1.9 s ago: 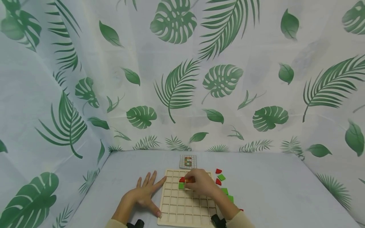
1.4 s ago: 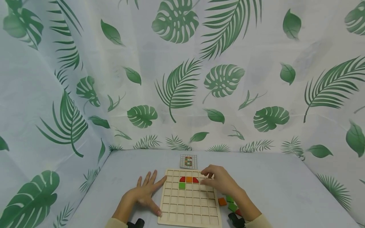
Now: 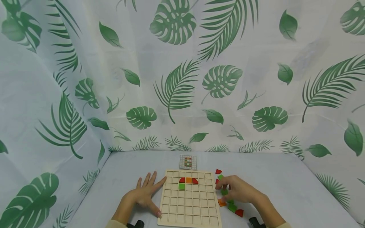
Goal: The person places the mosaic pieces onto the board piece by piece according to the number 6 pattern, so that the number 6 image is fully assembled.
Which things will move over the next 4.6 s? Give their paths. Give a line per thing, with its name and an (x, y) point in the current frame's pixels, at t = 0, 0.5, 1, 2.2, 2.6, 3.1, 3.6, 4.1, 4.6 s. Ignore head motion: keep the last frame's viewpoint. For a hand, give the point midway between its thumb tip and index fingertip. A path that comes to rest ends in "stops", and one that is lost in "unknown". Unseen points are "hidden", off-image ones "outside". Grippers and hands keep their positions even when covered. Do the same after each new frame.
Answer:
orange square tile: (222, 203) (221, 202) (221, 202) (219, 197) (215, 189) (203, 178) (192, 174) (183, 180) (180, 187)
right hand: (223, 195) (225, 201) (226, 202) (222, 198) (218, 189) (207, 179) (197, 173) (190, 178) (186, 185)

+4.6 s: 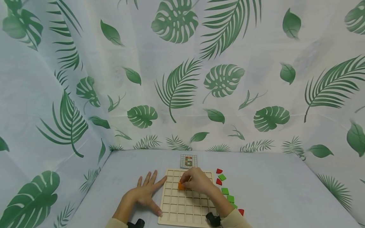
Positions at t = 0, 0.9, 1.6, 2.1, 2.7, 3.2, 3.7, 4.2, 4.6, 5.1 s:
right hand: (187, 184) (188, 190) (188, 193) (188, 194) (194, 183) (205, 177) (218, 175) (227, 184) (232, 199) (235, 205)

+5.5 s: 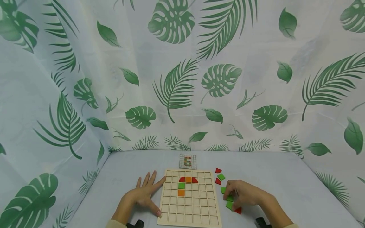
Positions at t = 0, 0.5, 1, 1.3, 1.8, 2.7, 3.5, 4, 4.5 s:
green square tile: (230, 205) (226, 202) (224, 203) (222, 203) (218, 194) (195, 185) (189, 189) (189, 192) (189, 193)
right hand: (232, 204) (230, 202) (228, 203) (225, 203) (222, 192) (199, 183) (194, 186) (193, 189) (193, 190)

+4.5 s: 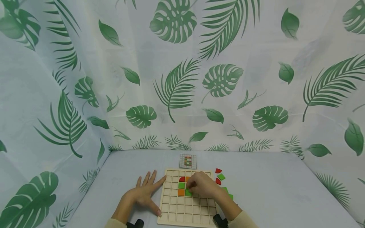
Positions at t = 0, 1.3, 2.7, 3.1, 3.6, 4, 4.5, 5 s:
red quarter-circle tile: (218, 170) (218, 170) (218, 170) (218, 170) (219, 171) (218, 170) (215, 168) (207, 179)
right hand: (193, 190) (193, 194) (220, 164) (222, 167) (222, 172) (222, 170) (218, 166) (210, 176)

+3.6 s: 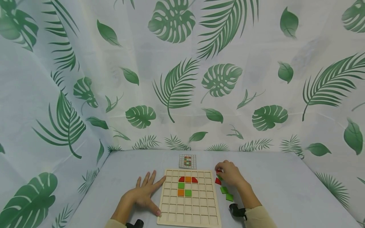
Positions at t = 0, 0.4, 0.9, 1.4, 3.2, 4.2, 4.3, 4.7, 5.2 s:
red quarter-circle tile: (218, 170) (217, 169) (214, 168) (206, 179) (195, 193) stops
right hand: (222, 171) (222, 170) (217, 166) (210, 176) (200, 191) (203, 187) (204, 183) (213, 174) (222, 171)

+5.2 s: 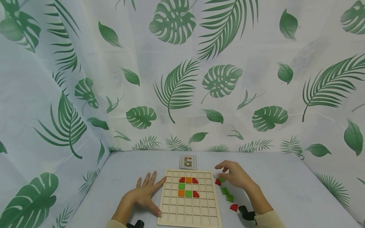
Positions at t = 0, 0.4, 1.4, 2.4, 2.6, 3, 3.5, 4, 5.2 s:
green square tile: (222, 179) (222, 179) (221, 178) (222, 178) (217, 176) (210, 176) (201, 179) (195, 183) (183, 194)
right hand: (223, 171) (224, 172) (227, 179) (226, 179) (221, 178) (214, 177) (204, 179) (198, 184) (188, 196)

